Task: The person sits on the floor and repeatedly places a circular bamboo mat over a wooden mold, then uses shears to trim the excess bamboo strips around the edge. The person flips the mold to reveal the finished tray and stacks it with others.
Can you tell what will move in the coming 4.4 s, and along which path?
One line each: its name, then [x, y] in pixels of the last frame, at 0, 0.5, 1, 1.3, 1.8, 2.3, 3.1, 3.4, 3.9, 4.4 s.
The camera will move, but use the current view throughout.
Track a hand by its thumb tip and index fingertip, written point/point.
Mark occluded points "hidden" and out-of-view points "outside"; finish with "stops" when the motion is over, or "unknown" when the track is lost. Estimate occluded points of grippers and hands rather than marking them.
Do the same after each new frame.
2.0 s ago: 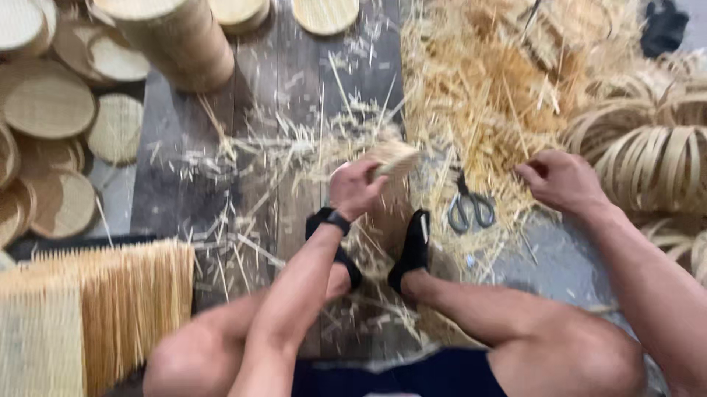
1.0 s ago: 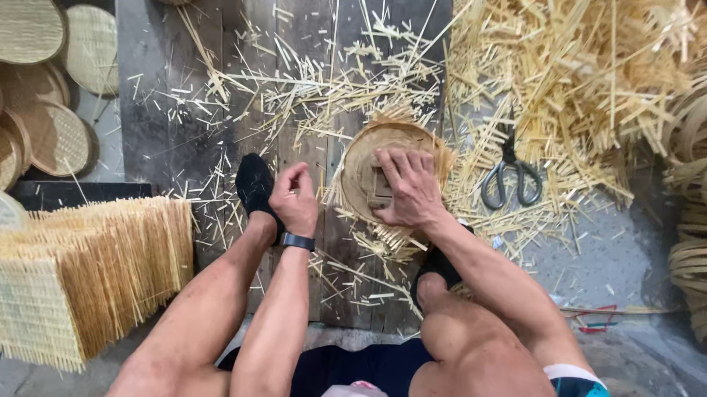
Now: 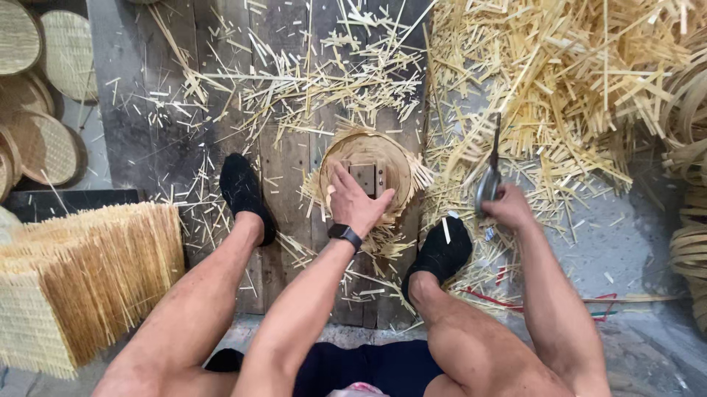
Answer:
large black metal shears: [490, 176] [442, 174] [450, 173] [438, 168] [437, 165] [441, 168] [436, 164] [448, 166] [447, 170] [443, 172]
round wooden mold with block handle: [367, 176] [387, 184] [387, 186] [389, 186] [390, 186] [388, 191] [383, 182] [380, 183] [380, 190] [375, 184]
round woven bamboo tray: [368, 176] [383, 183] [385, 185] [387, 186] [386, 185] [383, 189] [380, 179] [378, 180] [379, 188] [375, 183]
left hand: [387, 192]/[335, 156] [398, 211]/[375, 155] [390, 215]/[385, 154] [382, 218]/[398, 159] [394, 205]/[367, 155] [380, 209]/[385, 157] [401, 205]/[356, 159] [388, 216]/[366, 154] [372, 223]/[390, 162] [389, 213]/[363, 159]
right hand: [477, 208]/[490, 196] [449, 190]/[474, 173] [457, 172]/[475, 167] [451, 180]/[472, 168] [450, 174]/[470, 164] [455, 169]/[469, 165] [447, 171]/[470, 160] [467, 168]/[474, 162] [460, 174]/[476, 166] [453, 176]/[469, 167]

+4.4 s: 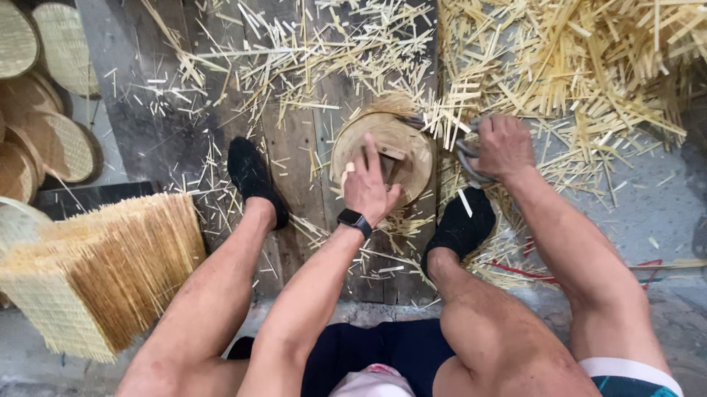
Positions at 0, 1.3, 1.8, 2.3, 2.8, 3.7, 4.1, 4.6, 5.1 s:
large black metal shears: [460, 139] [449, 139] [477, 134] [537, 194] [573, 106] [539, 139] stops
round wooden mold with block handle: [383, 159] [382, 166] [387, 165] [390, 166] [393, 168] [406, 178] [400, 177] [398, 152] [396, 152]
round woven bamboo tray: [383, 158] [382, 165] [386, 166] [388, 165] [392, 165] [406, 173] [399, 174] [400, 158] [398, 153]
left hand: [399, 189]/[366, 133] [402, 188]/[363, 140] [401, 194]/[362, 137] [405, 193]/[365, 135] [373, 132]/[356, 111] [405, 124]/[401, 121] [357, 158]/[354, 155] [351, 176]/[361, 175] [368, 185]/[371, 190]
right hand: [470, 142]/[489, 130] [469, 149]/[488, 144] [484, 138]/[496, 136] [521, 204]/[530, 201] [560, 114]/[583, 127] [440, 167]/[444, 162] [442, 176]/[443, 175] [438, 182]/[436, 180] [429, 176]/[430, 181]

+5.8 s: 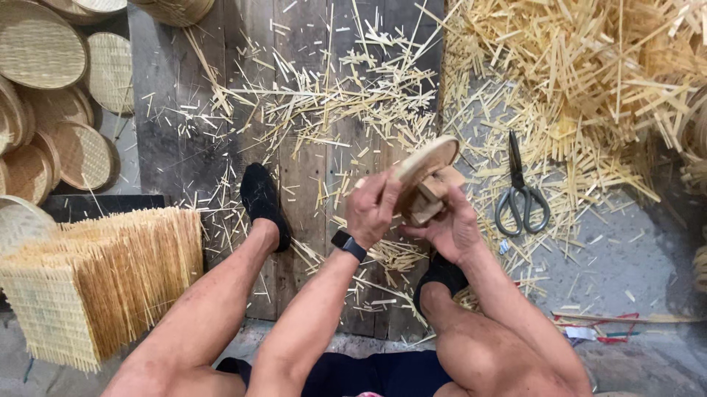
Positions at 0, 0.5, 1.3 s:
round wooden mold with block handle: [431, 190] [431, 194] [507, 243]
round woven bamboo tray: [420, 167] [421, 174] outside
left hand: [397, 184]/[396, 170] [405, 177]/[406, 161] [333, 49]/[338, 55]
right hand: [443, 190]/[422, 181] [435, 195]/[417, 185] [536, 259]/[509, 235]

